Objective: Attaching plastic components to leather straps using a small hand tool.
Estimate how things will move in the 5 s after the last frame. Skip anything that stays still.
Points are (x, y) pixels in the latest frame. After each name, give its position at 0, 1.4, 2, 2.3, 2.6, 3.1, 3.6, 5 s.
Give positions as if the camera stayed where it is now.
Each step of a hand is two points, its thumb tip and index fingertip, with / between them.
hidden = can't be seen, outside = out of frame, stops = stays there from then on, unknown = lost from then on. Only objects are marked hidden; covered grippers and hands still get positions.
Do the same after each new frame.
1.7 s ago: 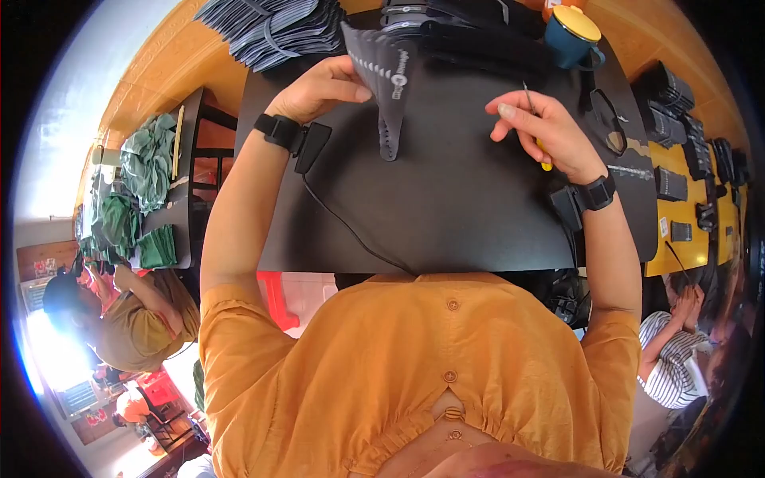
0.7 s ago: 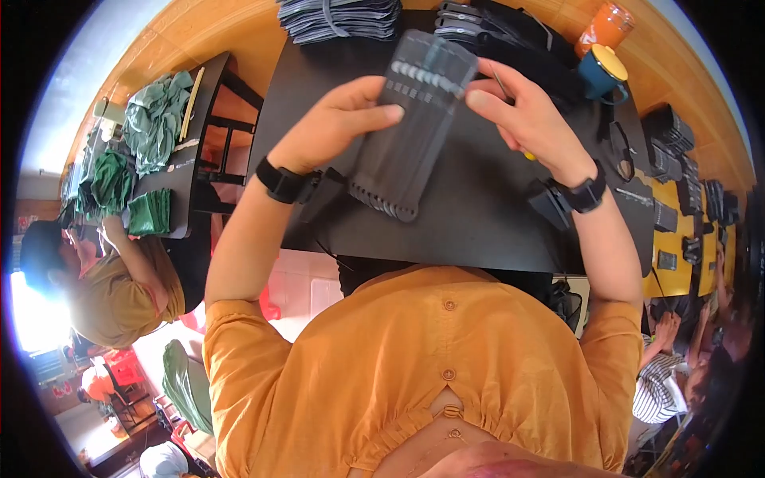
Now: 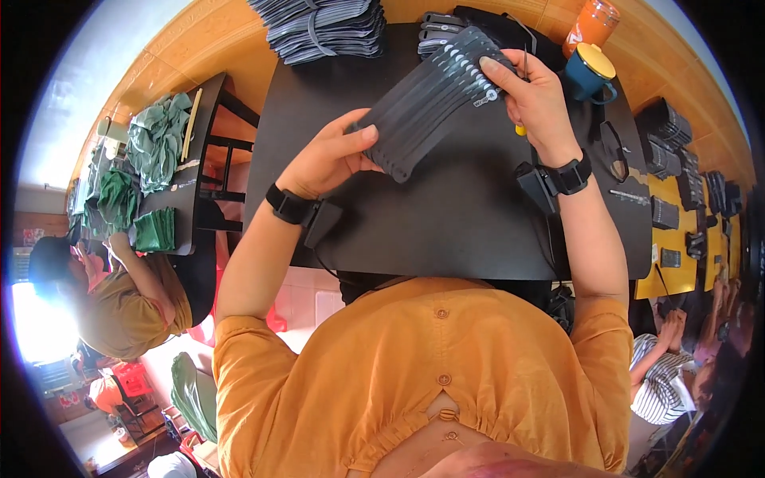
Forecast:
sheet of overlapping gray straps: (433, 104) (343, 102) (332, 92) (322, 85) (321, 85) (318, 86) (318, 86) (343, 88)
yellow-handled screwdriver: (522, 102) (399, 115) (387, 108) (436, 111) hidden hidden hidden hidden
left hand: (378, 121)/(395, 116) (356, 134)/(344, 102) (365, 136)/(341, 101) (346, 122)/(326, 95) (356, 116)/(339, 87) (376, 123)/(368, 93) (415, 144)/(416, 111) (397, 124)/(384, 103)
right hand: (487, 67)/(482, 63) (396, 126)/(388, 97) (382, 120)/(376, 89) (426, 125)/(416, 86) (499, 138)/(495, 102) (554, 121)/(552, 106) (537, 130)/(535, 116) (546, 144)/(542, 126)

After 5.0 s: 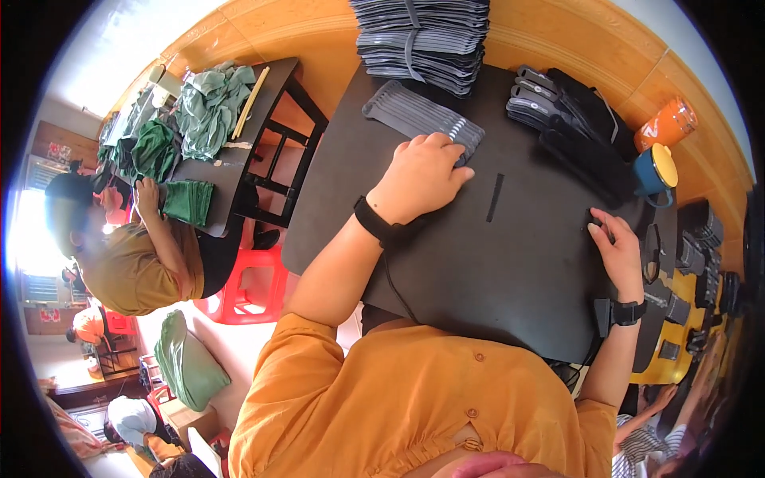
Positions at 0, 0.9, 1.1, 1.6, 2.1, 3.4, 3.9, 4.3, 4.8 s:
sheet of overlapping gray straps: (422, 119) (453, 129) (412, 94) (425, 167) (431, 172) (554, 224) (552, 222) (486, 183) (404, 138)
yellow-handled screwdriver: hidden hidden (576, 245) (570, 242) (554, 248) (604, 276) (605, 282) (586, 270) (578, 258)
left hand: (465, 174)/(457, 146) (406, 106)/(391, 105) (348, 76)/(353, 81) (376, 151)/(362, 154) (369, 156)/(370, 156) (413, 247)/(413, 237) (444, 232)/(443, 208) (416, 161)/(416, 153) (415, 174)/(404, 132)
right hand: (594, 229)/(596, 210) (563, 236)/(563, 216) (557, 243)/(556, 224) (548, 239)/(547, 221) (531, 246)/(530, 225) (595, 229)/(593, 226) (610, 235)/(603, 226) (569, 235)/(564, 214) (556, 242)/(549, 218)

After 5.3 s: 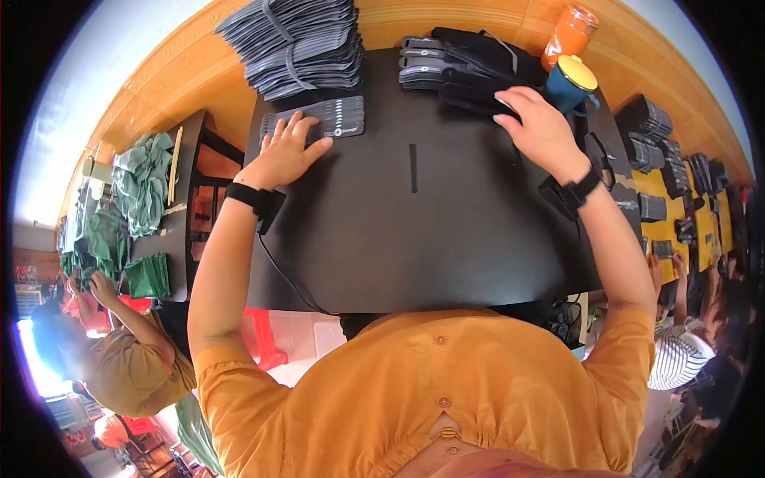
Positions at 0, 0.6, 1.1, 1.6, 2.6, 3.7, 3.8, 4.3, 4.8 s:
thick stack of black straps: (490, 96) (481, 102) (480, 105) (481, 109) (489, 95) (483, 98) (479, 99) (474, 107) (476, 106)
left hand: (328, 145)/(311, 121) (459, 110)/(455, 88) (460, 108)/(455, 88) (462, 119)/(455, 101) (460, 102)/(453, 87) (459, 100)/(453, 98) (462, 101)/(457, 104) (462, 114)/(460, 103) (489, 121)/(493, 67)
right hand: (502, 116)/(501, 92) (490, 110)/(497, 86) (486, 114)/(488, 90) (485, 118)/(481, 92) unknown

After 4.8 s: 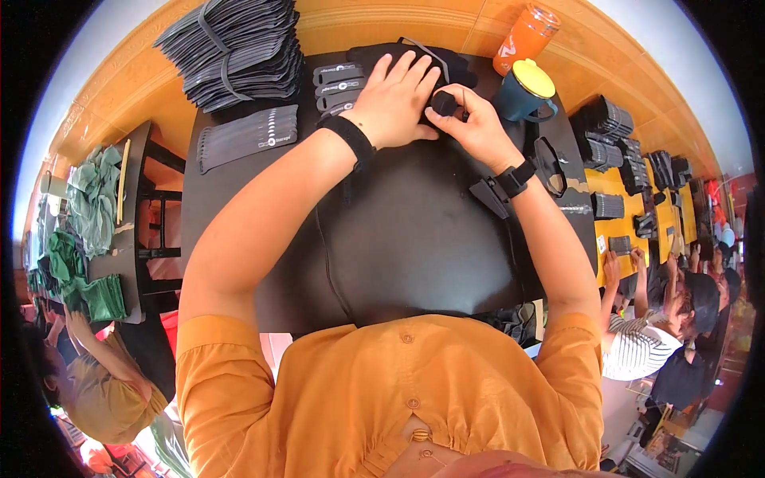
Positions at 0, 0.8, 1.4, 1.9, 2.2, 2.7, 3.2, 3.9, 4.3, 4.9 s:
yellow-handled screwdriver: hidden (589, 223) (479, 278) (453, 262) (478, 262) (485, 252) (420, 257) (400, 288) (394, 291) (397, 298)
small stack of gray straps: (445, 104) (599, 183) (467, 235) (392, 231) (411, 254) (439, 242) (322, 238) (330, 207) (337, 208) (328, 219)
left hand: (434, 127)/(441, 70) (407, 107)/(409, 62) (454, 267)/(441, 218) (396, 261)/(386, 245) (380, 270)/(403, 264) (398, 286)/(417, 272) (328, 298)/(354, 272) (333, 243)/(371, 215) (327, 234)/(373, 216) (345, 262)/(375, 233)
right hand: (428, 115)/(432, 102) (640, 192)/(621, 189) (511, 212)/(480, 220) (426, 220)/(412, 189) (468, 218)/(444, 187) (485, 199)/(460, 176) (384, 236)/(380, 207) (397, 302)/(383, 294) (395, 304)/(387, 300) (400, 309)/(393, 315)

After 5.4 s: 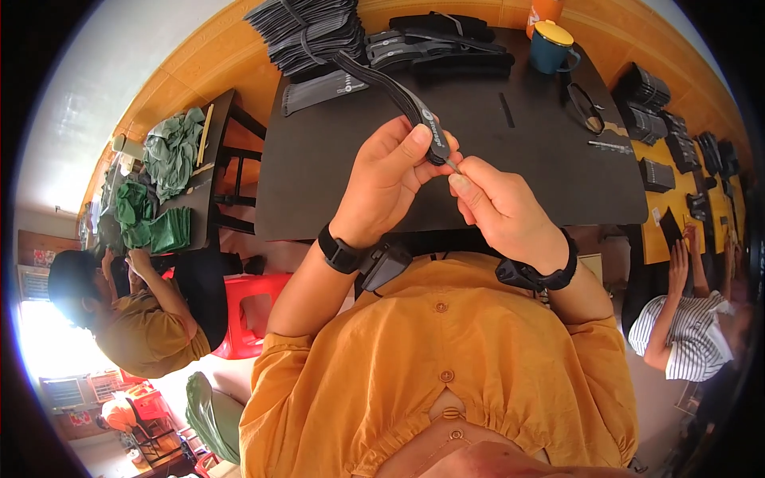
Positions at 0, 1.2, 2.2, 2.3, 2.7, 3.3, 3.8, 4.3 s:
yellow-handled screwdriver: (458, 172) (522, 148) (562, 134) (556, 138) (517, 129) (530, 104) (525, 98) (520, 92)
small stack of gray straps: (404, 97) (487, 72) (513, 68) (508, 71) (470, 76) (469, 72) (464, 72) (468, 150)
single gray strap: hidden hidden hidden hidden hidden (489, 122) (487, 111) (485, 103)
left hand: (418, 124)/(440, 120) (505, 114)/(504, 117) (521, 104)/(528, 119) (514, 105)/(523, 119) (493, 124)/(484, 141) (484, 160)/(462, 157) (478, 143)/(464, 162) (473, 138)/(480, 132)
right hand: (456, 182)/(457, 193) (524, 149)/(527, 178) (533, 138)/(532, 131) (527, 136)/(529, 130) (494, 134)/(500, 136) (501, 107)/(503, 114) (482, 127)/(484, 99) (493, 79)/(496, 94)

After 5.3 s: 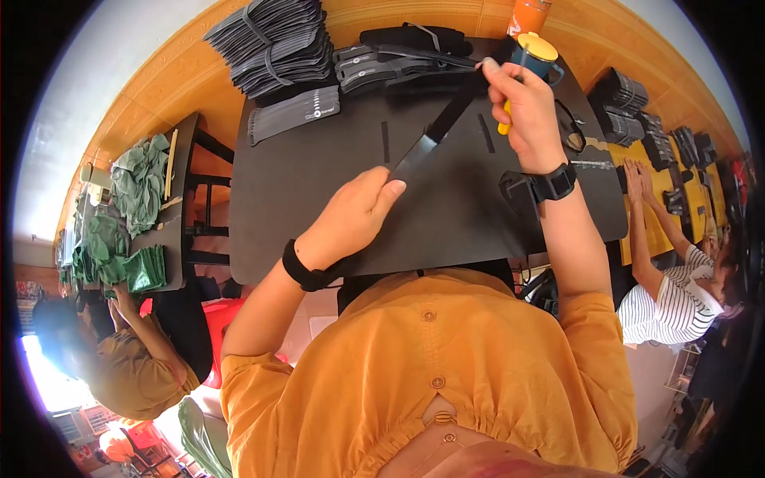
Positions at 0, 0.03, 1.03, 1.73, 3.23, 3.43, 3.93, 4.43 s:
yellow-handled screwdriver: (506, 114) (511, 114) (490, 149) (513, 119) stops
small stack of gray straps: (409, 161) (409, 162) (415, 207) stops
single gray strap: (457, 108) (466, 99) (420, 171) (422, 115) (433, 131) stops
left hand: (400, 183)/(391, 192) (397, 183)/(383, 189) (390, 170)/(401, 167) (377, 117)/(369, 126) (378, 135)/(363, 143) stops
right hand: (496, 57)/(502, 75) (501, 57)/(506, 74) (452, 163)/(444, 162) (480, 112)/(485, 117) (488, 124)/(497, 136) (486, 123)/(497, 136) (486, 121)/(497, 126) (491, 125)/(496, 130)

